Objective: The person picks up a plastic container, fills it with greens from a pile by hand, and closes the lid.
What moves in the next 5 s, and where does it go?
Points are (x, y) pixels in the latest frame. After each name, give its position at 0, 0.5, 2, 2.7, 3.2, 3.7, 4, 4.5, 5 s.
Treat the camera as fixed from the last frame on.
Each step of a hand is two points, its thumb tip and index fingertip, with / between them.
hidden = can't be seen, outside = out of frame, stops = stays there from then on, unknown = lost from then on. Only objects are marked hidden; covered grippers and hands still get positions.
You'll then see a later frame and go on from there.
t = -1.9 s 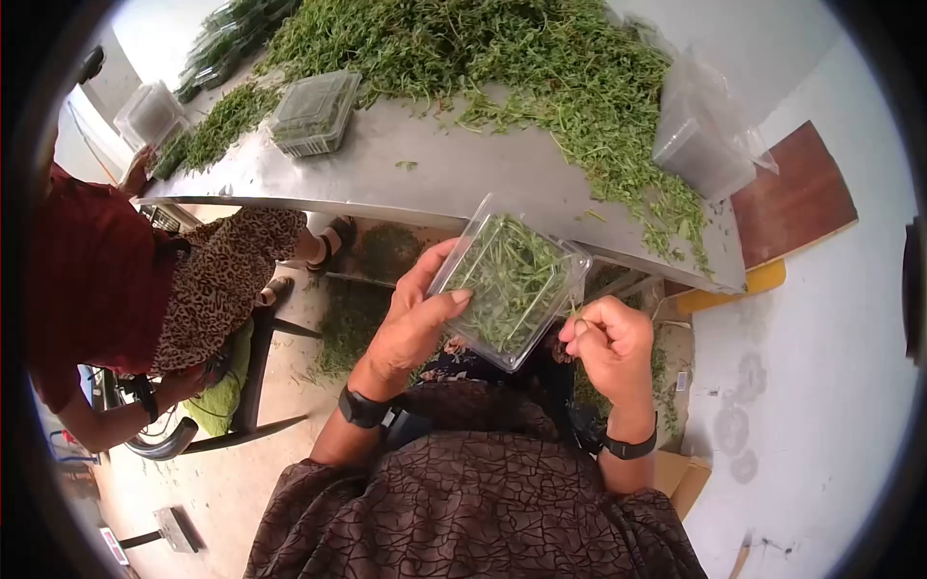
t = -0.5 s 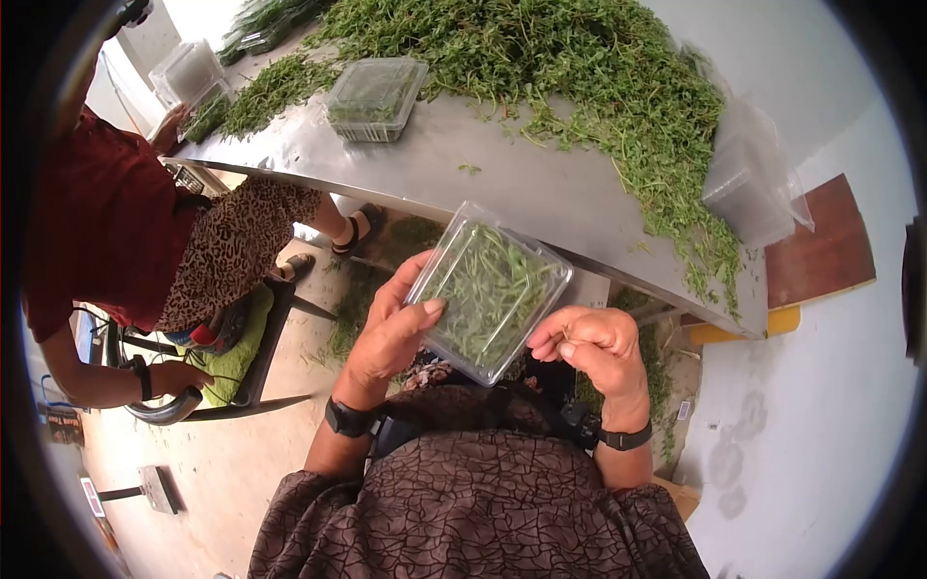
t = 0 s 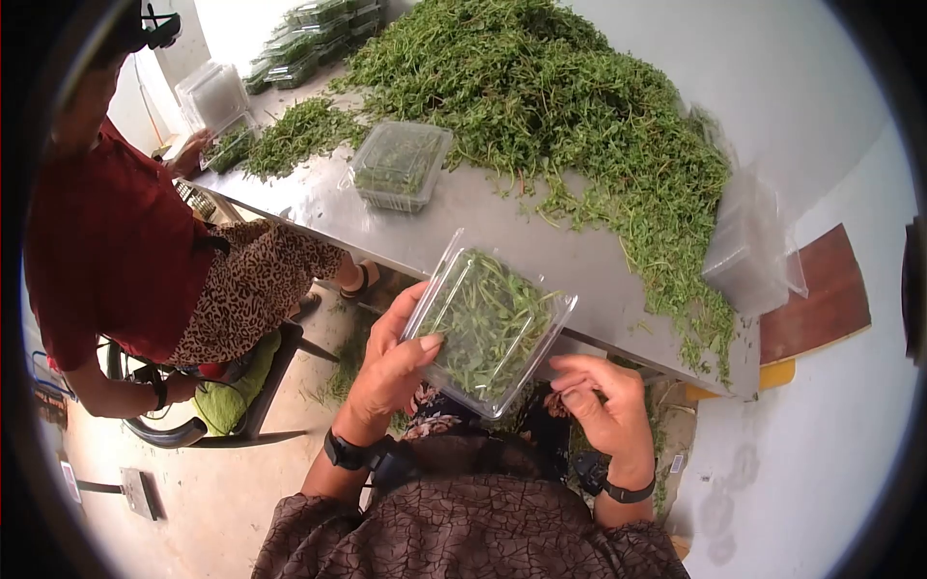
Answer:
clear clamshell box packed with greens: (488, 326) (510, 237) stops
left hand: (437, 341)/(443, 284) (471, 247)/(467, 211) (476, 240)/(473, 207) (474, 239)/(473, 215) (478, 238)/(477, 209) (482, 240)/(481, 213) (485, 240)/(482, 211) (478, 238)/(478, 210) (478, 242)/(478, 212)
right hand: (561, 389)/(564, 366) (600, 301)/(588, 312) stops

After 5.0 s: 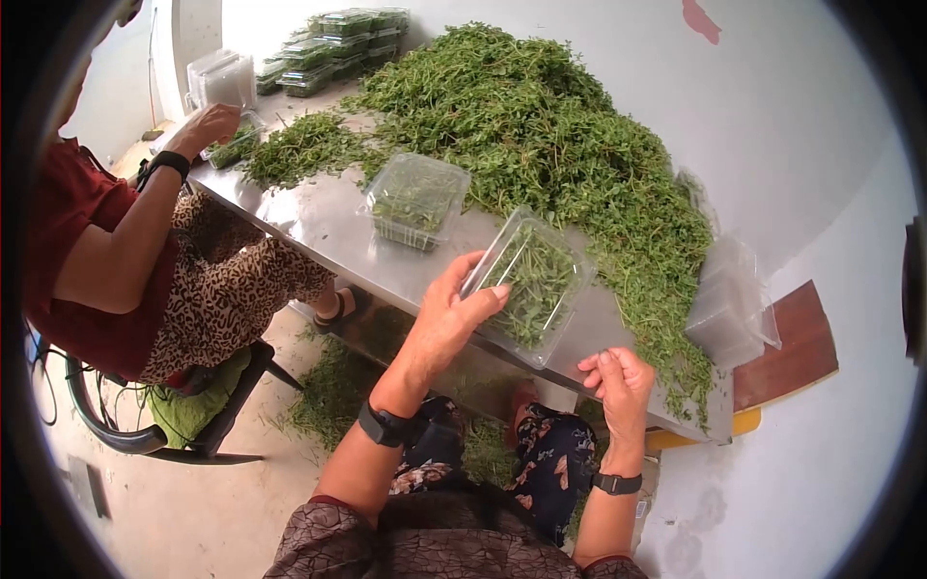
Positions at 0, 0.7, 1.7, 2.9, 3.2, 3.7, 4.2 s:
clear clamshell box packed with greens: (527, 287) (521, 278) (525, 289) (487, 276) (507, 274) (520, 285) (467, 204)
left hand: (503, 286)/(496, 256) (490, 278)/(490, 255) (496, 284)/(494, 261) (460, 279)/(453, 253) (480, 277)/(478, 248) (494, 286)/(488, 258) (431, 200)/(421, 177)
right hand: (602, 352)/(589, 363) (599, 351)/(587, 365) (599, 354)/(587, 365) (593, 361)/(590, 366) stops

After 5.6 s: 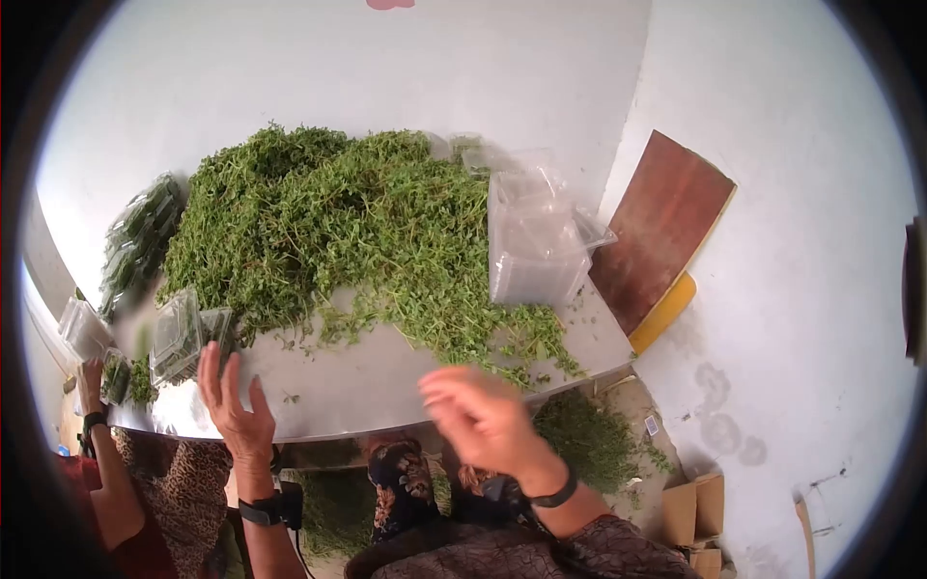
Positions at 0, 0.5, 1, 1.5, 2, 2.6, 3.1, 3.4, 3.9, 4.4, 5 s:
open clear clamshell box: (547, 203) (543, 206) (533, 198) (317, 348) (326, 342) (299, 318) (298, 333) (296, 337) (301, 340) (298, 339) (311, 346)
left hand: (244, 383)/(230, 352) (287, 394)/(275, 375) (287, 393)/(277, 380) (295, 393)/(273, 368) (275, 386)/(255, 364) (292, 393)/(266, 364) (275, 392)/(227, 363) (250, 394)/(218, 374) (252, 395)/(222, 374) (244, 398)/(219, 373) (244, 384)/(213, 370)
right hand: (434, 406)/(433, 389) (607, 223)/(611, 234) (620, 218)/(614, 213) (376, 391)/(375, 392) (373, 408)/(363, 372) (301, 393)/(302, 385) (253, 419)/(258, 412) (339, 264)/(353, 215) (392, 235)/(403, 186) (414, 222)/(415, 217) (431, 273)/(435, 255)

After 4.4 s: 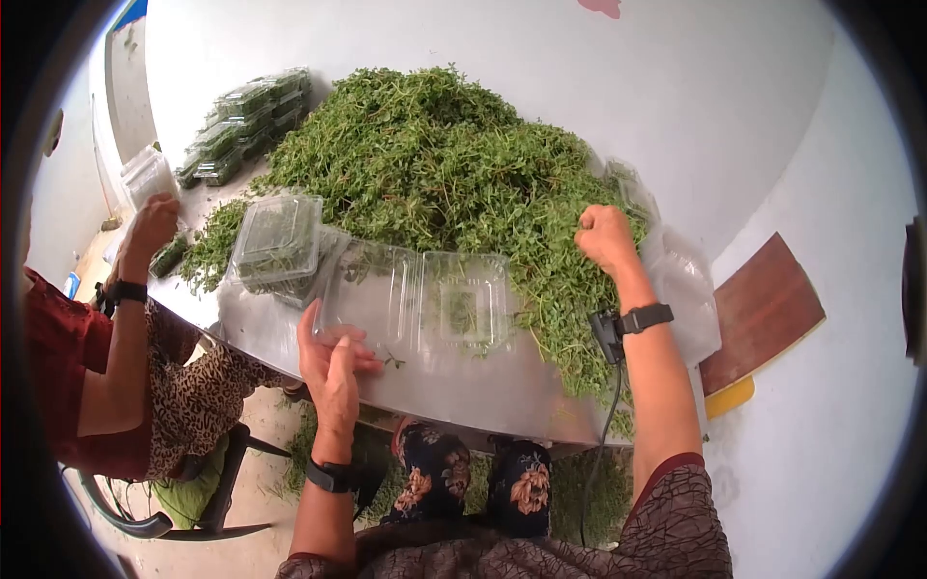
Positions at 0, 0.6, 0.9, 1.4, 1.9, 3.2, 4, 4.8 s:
handful of green sprigs: hidden hidden hidden hidden hidden (568, 321) (473, 306) (445, 322)
left hand: (342, 341)/(317, 301) (350, 327)/(313, 295) (363, 332)/(307, 303) (360, 333)/(341, 310) (435, 367)/(454, 331) (429, 371)/(459, 352) stops
right hand: (584, 235)/(586, 231) (593, 295)/(600, 278) (575, 317)/(589, 286) (595, 354)/(608, 331) (580, 390)/(580, 389) (580, 314)/(589, 298) (497, 304)/(505, 287) (529, 335)/(536, 318)

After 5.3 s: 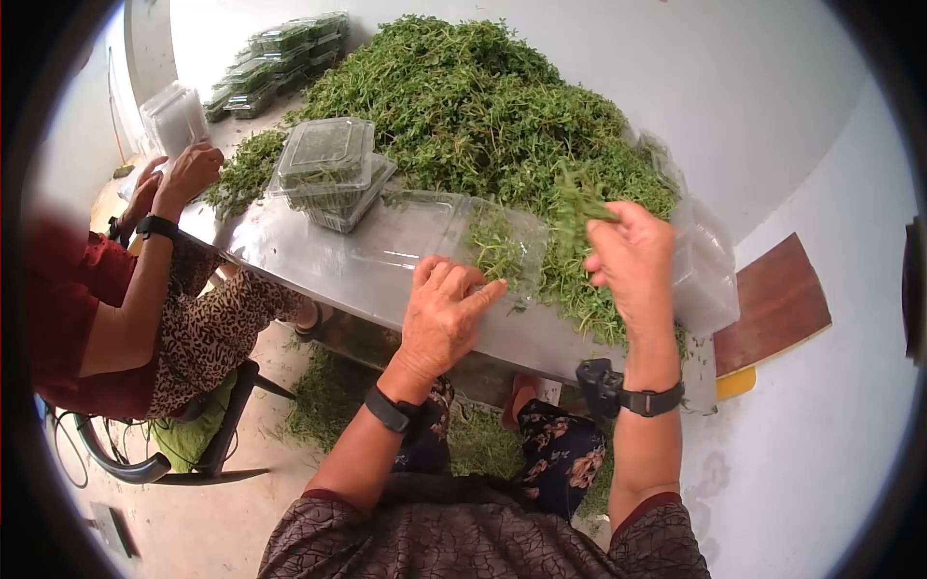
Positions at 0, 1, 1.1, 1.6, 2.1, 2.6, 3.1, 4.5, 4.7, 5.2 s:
open clear clamshell box: (453, 243) (453, 243) (453, 243) (453, 243) (453, 243) (453, 243) (463, 240) (470, 246) stops
handful of green sprigs: (582, 207) (496, 248) (496, 248) hidden hidden hidden hidden hidden hidden hidden
handful of green sprigs: hidden (611, 263) (606, 251) (498, 249) (498, 249) hidden hidden hidden hidden hidden
handful of green sprigs: hidden hidden hidden hidden (585, 249) (539, 255) hidden hidden hidden hidden
left hand: (470, 305)/(501, 284) (464, 306)/(502, 282) (466, 307)/(503, 282) (468, 310)/(502, 282) (468, 305)/(499, 285) (468, 311)/(500, 283) (504, 296)/(512, 274) (517, 229)/(502, 228) (509, 275)/(492, 271) (535, 275)/(500, 277)
right hand: (592, 222)/(585, 211) (624, 275)/(628, 268) (622, 256)/(628, 254) (591, 250)/(602, 218) (607, 259)/(604, 254) (557, 259)/(563, 236) (519, 318)/(524, 292) (527, 323)/(526, 297) stops

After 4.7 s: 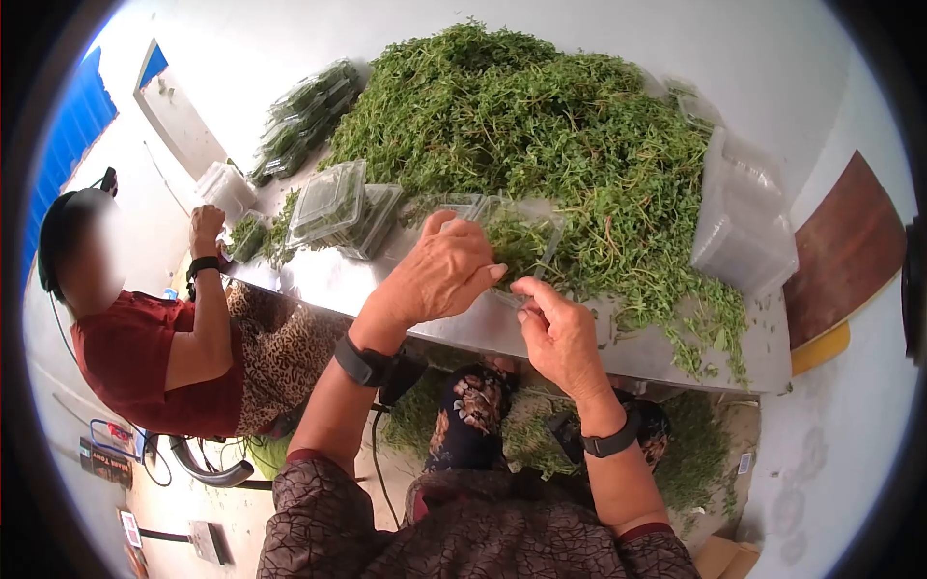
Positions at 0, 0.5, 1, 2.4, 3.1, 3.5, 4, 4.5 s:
left hand: (496, 270)/(486, 268) (506, 266)/(486, 274) (506, 257)/(489, 265) (490, 285)/(472, 285) (498, 319)/(495, 280) (481, 311)/(479, 271) (477, 313)/(474, 274) (475, 311)/(472, 276)
right hand: (528, 314)/(518, 287) (528, 314)/(518, 288) (526, 314)/(516, 291) (529, 311)/(514, 292) (546, 299)/(548, 258) (547, 292)/(552, 253) (551, 281)/(551, 248) (536, 270)/(520, 238)

